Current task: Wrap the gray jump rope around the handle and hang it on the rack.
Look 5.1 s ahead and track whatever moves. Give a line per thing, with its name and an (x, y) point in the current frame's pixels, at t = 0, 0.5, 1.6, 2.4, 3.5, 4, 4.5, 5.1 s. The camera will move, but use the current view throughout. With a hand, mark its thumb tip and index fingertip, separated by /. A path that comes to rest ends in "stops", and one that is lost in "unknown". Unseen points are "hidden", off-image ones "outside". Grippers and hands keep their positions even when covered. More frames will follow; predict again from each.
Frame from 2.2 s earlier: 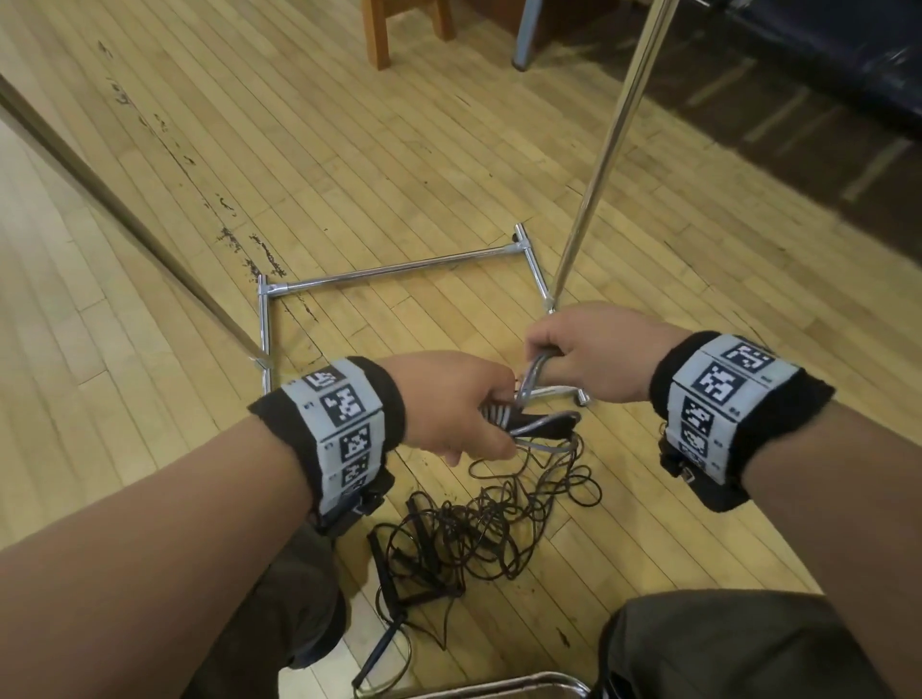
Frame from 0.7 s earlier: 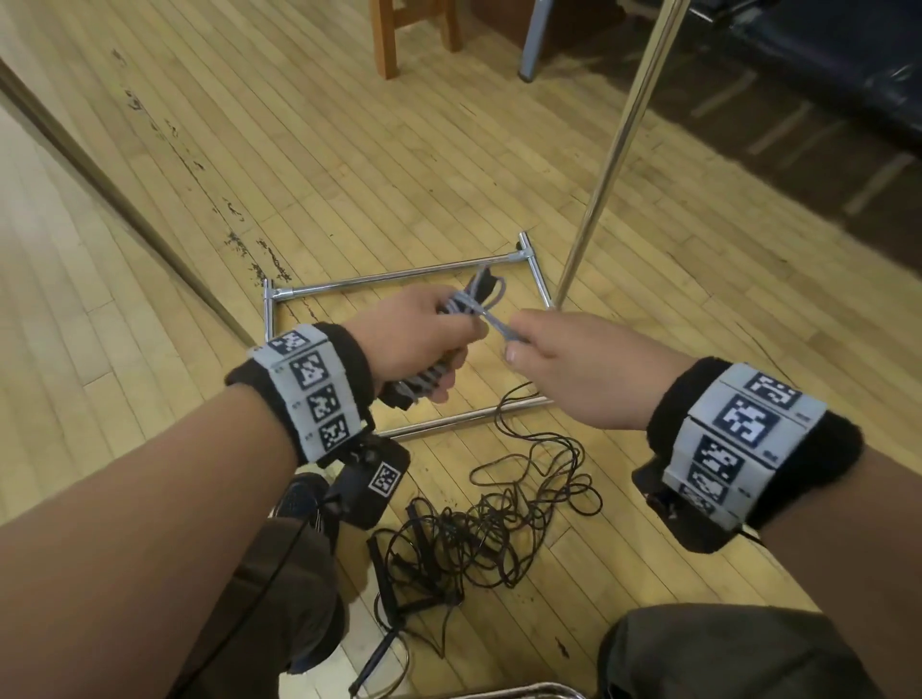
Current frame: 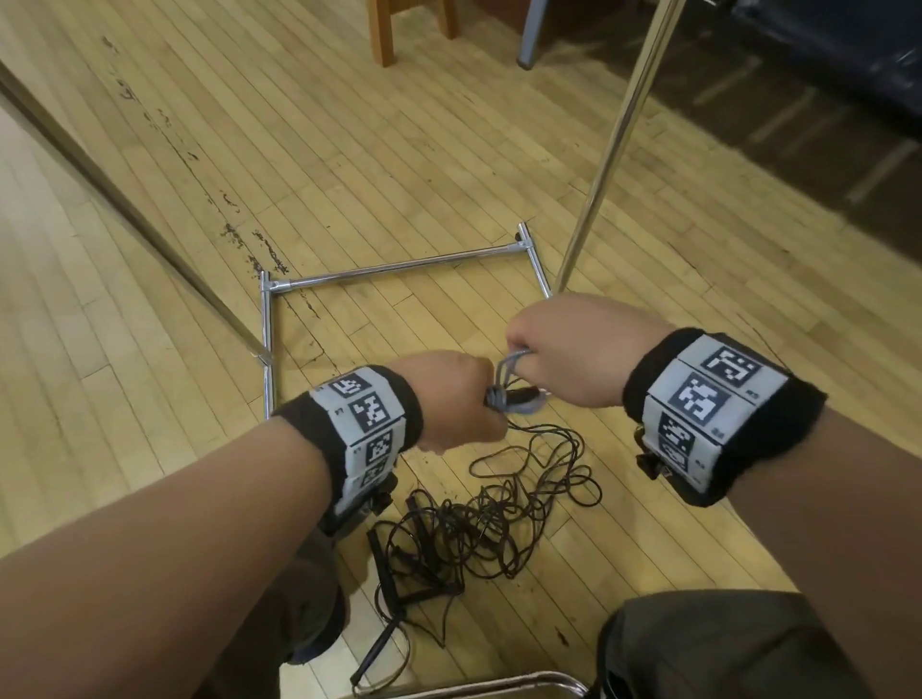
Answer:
gray jump rope: (513, 395) (449, 335) (459, 353) (462, 365) (459, 355) (464, 360) (466, 342) (468, 341)
left hand: (496, 415)/(481, 412) (494, 339)/(485, 324) (507, 305)/(507, 322) (508, 312)/(507, 314) (504, 297)/(518, 322) (519, 307)/(521, 325) (510, 263)/(525, 307) (502, 263)/(515, 311)
right hand: (516, 351)/(537, 371) (504, 354)/(517, 387) (521, 301)/(528, 332) (533, 281)/(520, 285) (530, 271)/(527, 268) (518, 293)/(523, 298) (538, 284)/(529, 260) (525, 277)/(523, 259)

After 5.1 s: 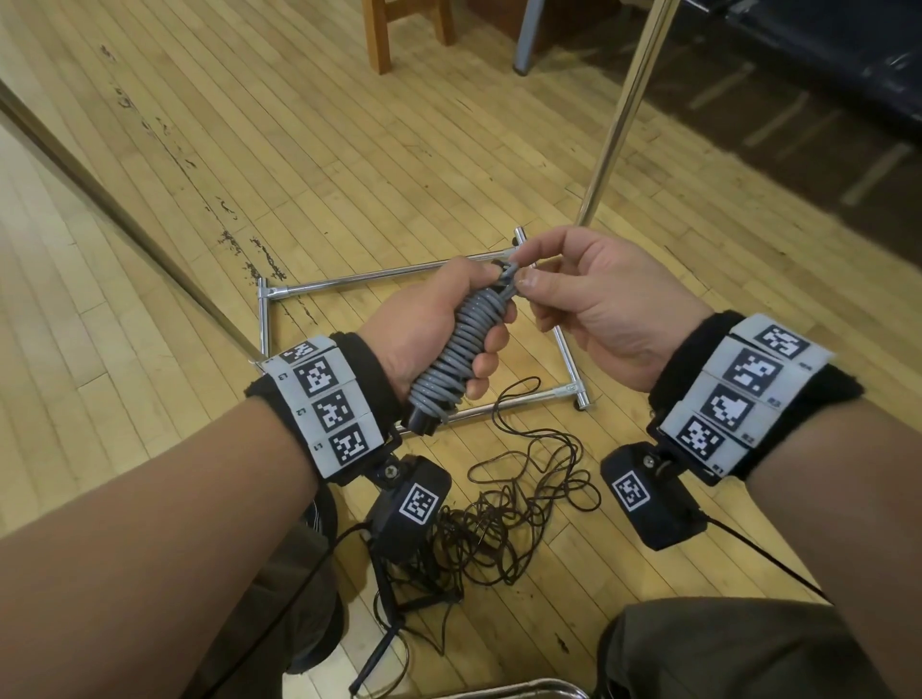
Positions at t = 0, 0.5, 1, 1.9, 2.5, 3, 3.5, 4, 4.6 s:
gray jump rope: (462, 349) (445, 348) (470, 357) (501, 322) (481, 369) (507, 299) hidden hidden outside
left hand: (495, 271)/(509, 318) (483, 274)/(484, 314) (520, 319)/(510, 304) (556, 336)/(500, 337) (524, 324)/(514, 316) (594, 144)/(562, 178) unknown
right hand: (518, 285)/(516, 266) (519, 297)/(498, 273) (523, 281)/(514, 289) (543, 242)/(569, 278) (536, 257)/(532, 254) (573, 76)/(554, 77) unknown

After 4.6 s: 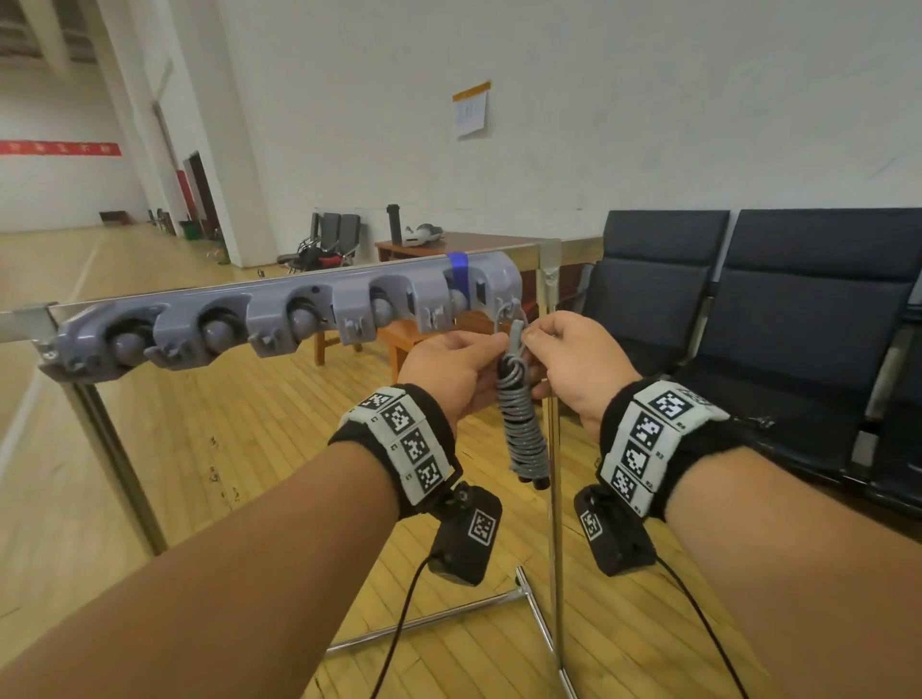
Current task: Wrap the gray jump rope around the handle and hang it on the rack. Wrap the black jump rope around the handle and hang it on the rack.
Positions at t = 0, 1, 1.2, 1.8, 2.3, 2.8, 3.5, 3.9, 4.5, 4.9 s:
left hand: (499, 341)/(502, 348) outside outside outside outside outside outside outside outside (448, 668)/outside
right hand: (530, 329)/(518, 338) outside outside outside outside outside outside outside outside outside

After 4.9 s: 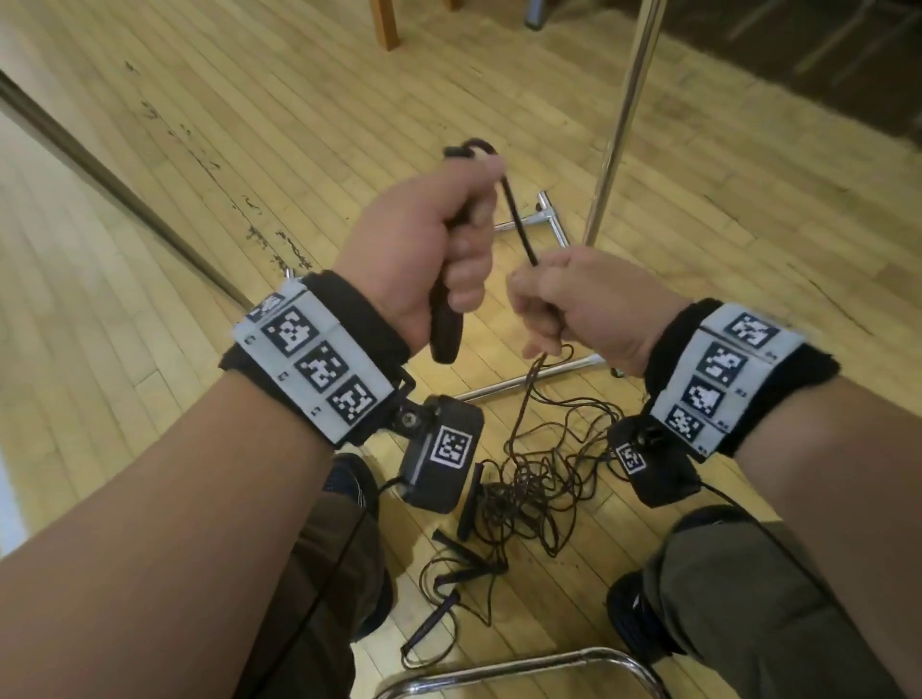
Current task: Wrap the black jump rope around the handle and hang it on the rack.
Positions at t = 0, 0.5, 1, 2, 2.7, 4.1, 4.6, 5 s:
black jump rope: (452, 267) (422, 254) (441, 255) (476, 280) (354, 261) (477, 271) (381, 245) (413, 262)
left hand: (499, 175)/(474, 219) (474, 202)/(463, 143) (491, 177)/(469, 209) (545, 213)/(531, 254) (373, 170)/(374, 185) (547, 208)/(556, 189) (396, 149)/(390, 177) (453, 186)/(456, 166)
right hand: (508, 280)/(513, 306) (560, 311)/(572, 339) (576, 246)/(597, 291) (558, 243)/(586, 287) (690, 246)/(698, 289) (582, 245)/(593, 278) (632, 264)/(658, 305) (619, 255)/(638, 296)

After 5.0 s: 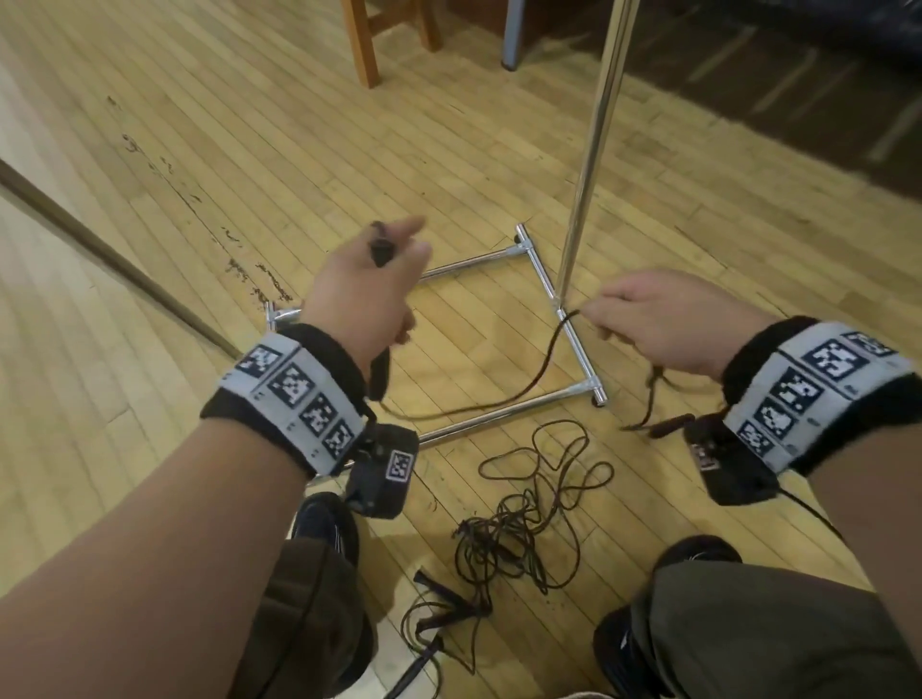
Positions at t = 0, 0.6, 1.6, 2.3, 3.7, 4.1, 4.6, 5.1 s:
black jump rope: (380, 317) (305, 294) (290, 308) (453, 364) (509, 360) (466, 355) (420, 304) (472, 316)
left hand: (420, 241)/(424, 220) (295, 208)/(289, 231) (280, 223)/(276, 242) (524, 307)/(528, 319) (533, 376)/(532, 378) (522, 331)/(520, 335) (432, 213)/(430, 219) (493, 246)/(491, 233)
right hand: (585, 305)/(605, 343) (619, 336)/(648, 372) (642, 344)/(666, 380) (534, 294)/(551, 332) (529, 316)/(510, 272) (508, 325)/(511, 361) (644, 156)/(629, 161) (495, 338)/(470, 295)

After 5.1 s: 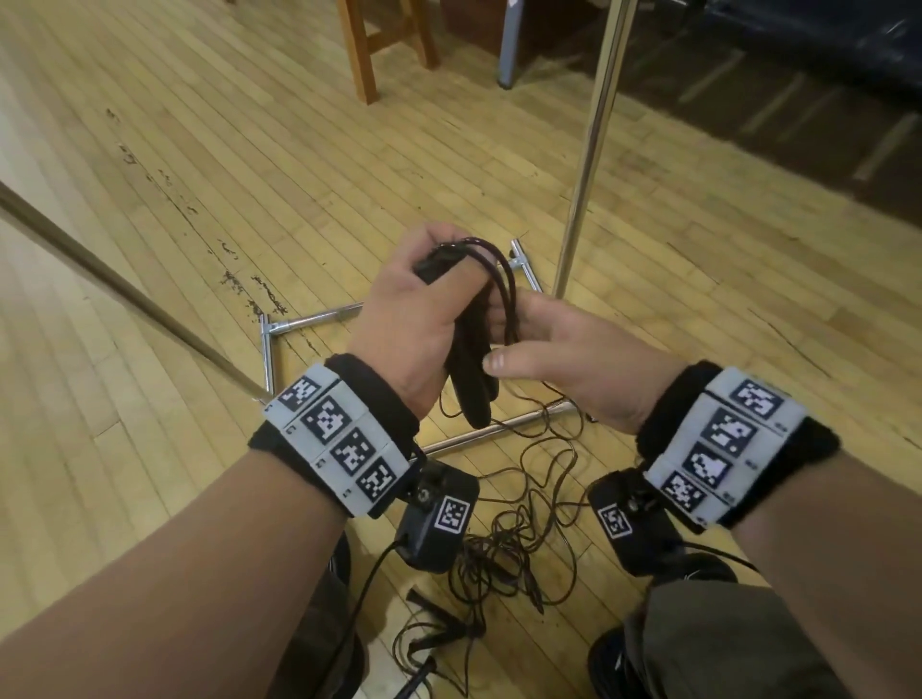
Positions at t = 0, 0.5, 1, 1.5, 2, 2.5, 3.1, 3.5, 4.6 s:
black jump rope: (464, 339) (451, 318) (506, 321) (509, 380) (522, 393) (518, 392) (528, 408) (526, 353) (572, 450)
left hand: (485, 271)/(483, 258) (443, 236)/(435, 231) (475, 310)/(454, 309) (509, 417)/(495, 376) (526, 420)/(498, 395) (516, 422)/(507, 392) (525, 439)/(508, 415) (546, 391)/(527, 372) (552, 487)/(545, 461)
right hand: (487, 361)/(463, 318) (479, 308)/(440, 361) (553, 284)/(543, 308) (515, 358)/(521, 385) (554, 336)/(541, 364) (527, 315)/(535, 376) (552, 343)/(559, 363) (545, 315)/(545, 354) (561, 399)/(554, 392)

